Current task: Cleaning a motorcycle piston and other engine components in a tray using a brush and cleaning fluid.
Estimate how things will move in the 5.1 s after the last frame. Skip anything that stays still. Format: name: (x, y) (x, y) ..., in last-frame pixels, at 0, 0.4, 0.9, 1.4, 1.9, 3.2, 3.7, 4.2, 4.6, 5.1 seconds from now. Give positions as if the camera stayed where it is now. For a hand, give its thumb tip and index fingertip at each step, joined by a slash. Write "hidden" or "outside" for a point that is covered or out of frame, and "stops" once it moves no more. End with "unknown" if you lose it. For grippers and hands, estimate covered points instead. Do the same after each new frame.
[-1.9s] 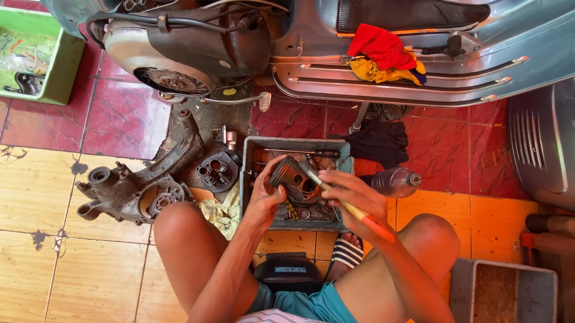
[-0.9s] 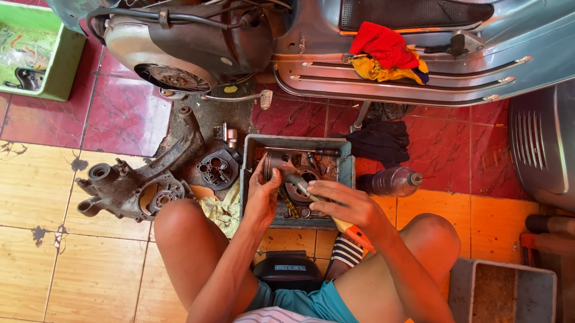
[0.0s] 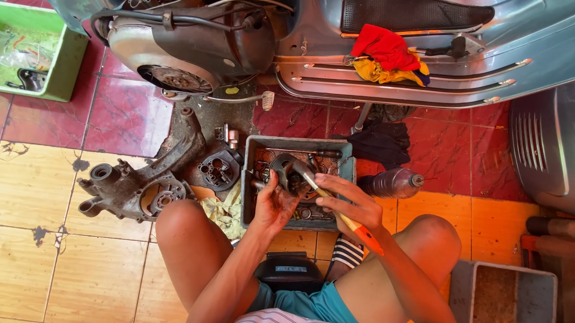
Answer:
orange-handled paintbrush: (341, 212) (335, 220) (346, 207) (347, 204) (330, 216) (327, 212) (324, 210) (320, 216) (335, 217) (318, 228)
left hand: (269, 169)/(289, 163) (269, 173)/(290, 167) (274, 176)/(287, 169) (271, 174)/(286, 164) (274, 178)/(286, 173) (278, 166)/(301, 171) (274, 164)/(297, 170) (277, 161)/(300, 171) (270, 165)/(298, 166) (271, 164)/(299, 172)
right hand: (326, 196)/(316, 196) (315, 213)/(310, 210) (320, 201)/(318, 196) (329, 192)/(327, 191) (315, 201)/(310, 199) (316, 194)/(305, 194) (309, 191)/(302, 192) (295, 209)/(295, 204) (307, 216)/(306, 209) (302, 211)/(293, 208)

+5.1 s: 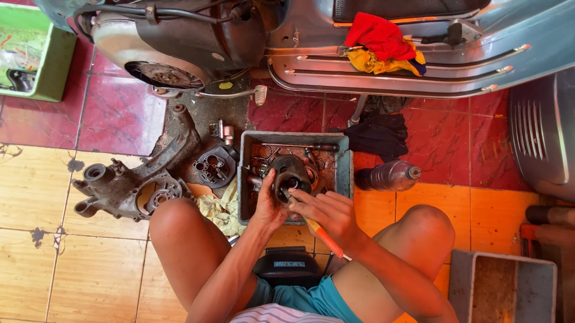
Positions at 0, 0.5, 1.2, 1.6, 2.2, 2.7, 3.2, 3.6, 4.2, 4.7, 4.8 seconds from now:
orange-handled paintbrush: (315, 225) (314, 224) (318, 219) (313, 215) (329, 197) (326, 204) (328, 203) (329, 207) (330, 199) (325, 208) (324, 208)
left hand: (268, 160)/(296, 167) (264, 164)/(289, 163) (270, 162)/(294, 165) (268, 162)/(289, 160) (271, 160)/(290, 159) (271, 163)/(289, 163) (276, 173)/(281, 169) (275, 167)/(269, 167) (275, 166)/(280, 173) (269, 163)/(284, 162) (273, 165)/(285, 164)
right hand: (298, 208)/(289, 205) (305, 203)/(293, 201) (304, 200)/(293, 202) (308, 189)/(293, 191) (306, 198)/(303, 199) (297, 201)/(296, 197) (296, 198)/(300, 194) (298, 200)/(300, 195) (298, 194)/(302, 188) (307, 190)/(301, 190) (311, 189)/(301, 188)

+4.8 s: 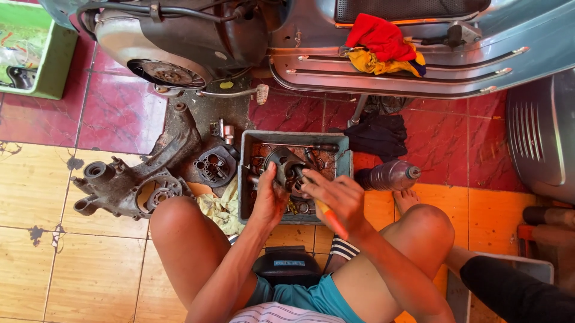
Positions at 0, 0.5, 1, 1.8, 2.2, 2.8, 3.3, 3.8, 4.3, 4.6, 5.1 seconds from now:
orange-handled paintbrush: (324, 207) (337, 190) (325, 202) (318, 206) (320, 211) (329, 193) (344, 178) (369, 165) (353, 173) (343, 183) (329, 201)
left hand: (273, 164)/(285, 163) (271, 164)/(283, 158) (266, 161)/(287, 154) (272, 162)/(296, 162) (274, 163)/(301, 168) (280, 166)/(296, 164) (287, 171)/(286, 153) (287, 176)/(276, 142) (308, 186)/(283, 146) (312, 183)/(276, 142) (305, 187)/(279, 143)
right hand: (312, 188)/(301, 187) (311, 184)/(308, 184) (314, 186)/(306, 187) (313, 189)/(299, 186) (303, 196)/(294, 199) (301, 188)/(300, 186) (315, 179)/(314, 176) (359, 162)/(352, 161) (331, 168)/(330, 168) (321, 175)/(322, 174) (308, 193)/(306, 197)

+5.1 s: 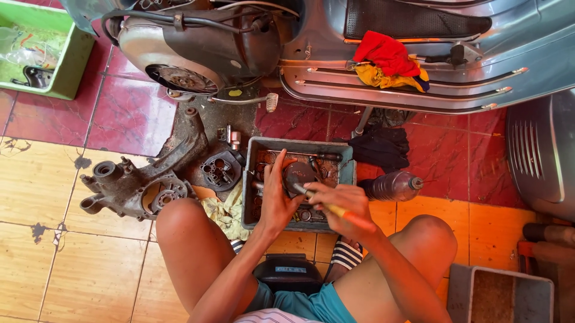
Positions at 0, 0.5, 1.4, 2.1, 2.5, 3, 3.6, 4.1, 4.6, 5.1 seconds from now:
dark-topped metal piston: (298, 179) (293, 174) (283, 165) (280, 163) (273, 165) (269, 185) (268, 194) (256, 193) (222, 198) (221, 203)
orange-handled paintbrush: (333, 207) (338, 200) (334, 211) (335, 203) (311, 172) (292, 197) hidden hidden hidden (277, 212)
left hand: (309, 194)/(285, 151) (307, 185)/(279, 148) (283, 171)/(273, 147) (282, 169)/(270, 146) (280, 163)/(264, 155) (284, 191)/(263, 176) (286, 199)/(263, 183) (264, 199)/(245, 181) (232, 204)/(210, 195) (229, 210)/(209, 198)
right hand: (313, 199)/(311, 203) (317, 192)/(315, 195) (320, 204)/(314, 207) (318, 196)/(311, 197) (304, 180)/(309, 174) (308, 205)/(309, 203) (280, 208)/(273, 182) (272, 201)/(255, 178) (239, 201)/(221, 184) (235, 205)/(223, 193)

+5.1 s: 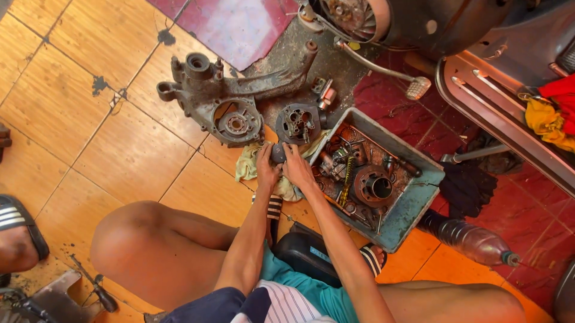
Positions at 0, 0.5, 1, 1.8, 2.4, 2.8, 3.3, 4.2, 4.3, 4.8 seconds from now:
pale yellow rag: (252, 165) (252, 165) (258, 167) (267, 171) (281, 166) (282, 162) (281, 160) (287, 179) stops
left hand: (282, 163)/(271, 141) (282, 163)/(275, 143) (282, 165)/(272, 153) (266, 164)/(264, 156) (271, 148)/(268, 147) (272, 147)/(269, 149) (267, 145)/(264, 147) (354, 161)/(352, 146) (357, 154)/(358, 147) (354, 148)/(345, 142)
right hand: (288, 162)/(284, 143) (287, 164)/(286, 147) (281, 164)/(286, 141) (278, 159)/(277, 139) (280, 162)/(282, 142) (280, 161)/(279, 146) (284, 167)/(282, 158) (378, 175)/(385, 167) (373, 169)/(380, 161) (351, 168)/(353, 157)

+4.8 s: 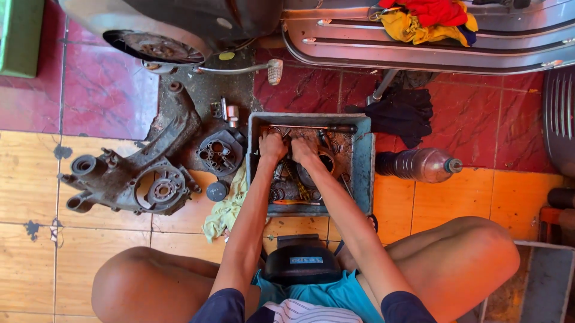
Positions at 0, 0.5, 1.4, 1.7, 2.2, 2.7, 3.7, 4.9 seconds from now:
shiny-topped metal piston: (287, 141) (288, 140) (334, 179) (332, 168) (322, 162) (320, 166) (322, 170) (330, 180)
plastic bottle of fluid: (419, 165) (419, 165) (419, 165) (419, 165) (419, 165) (419, 165) (419, 165) (400, 182)
left hand: (287, 142)/(278, 140) (285, 140)/(281, 142) (328, 190)/(329, 158) (328, 176)/(326, 153) (331, 170)/(316, 145) (325, 175)/(316, 152) (326, 187)/(313, 147) (404, 201)/(415, 165)
right hand: (298, 158)/(295, 147) (294, 152)/(298, 139) (338, 190)/(328, 141) (334, 183)/(334, 144) (380, 173)/(371, 170) (384, 174)/(374, 173) (327, 169)/(330, 157) (397, 179)/(382, 167)

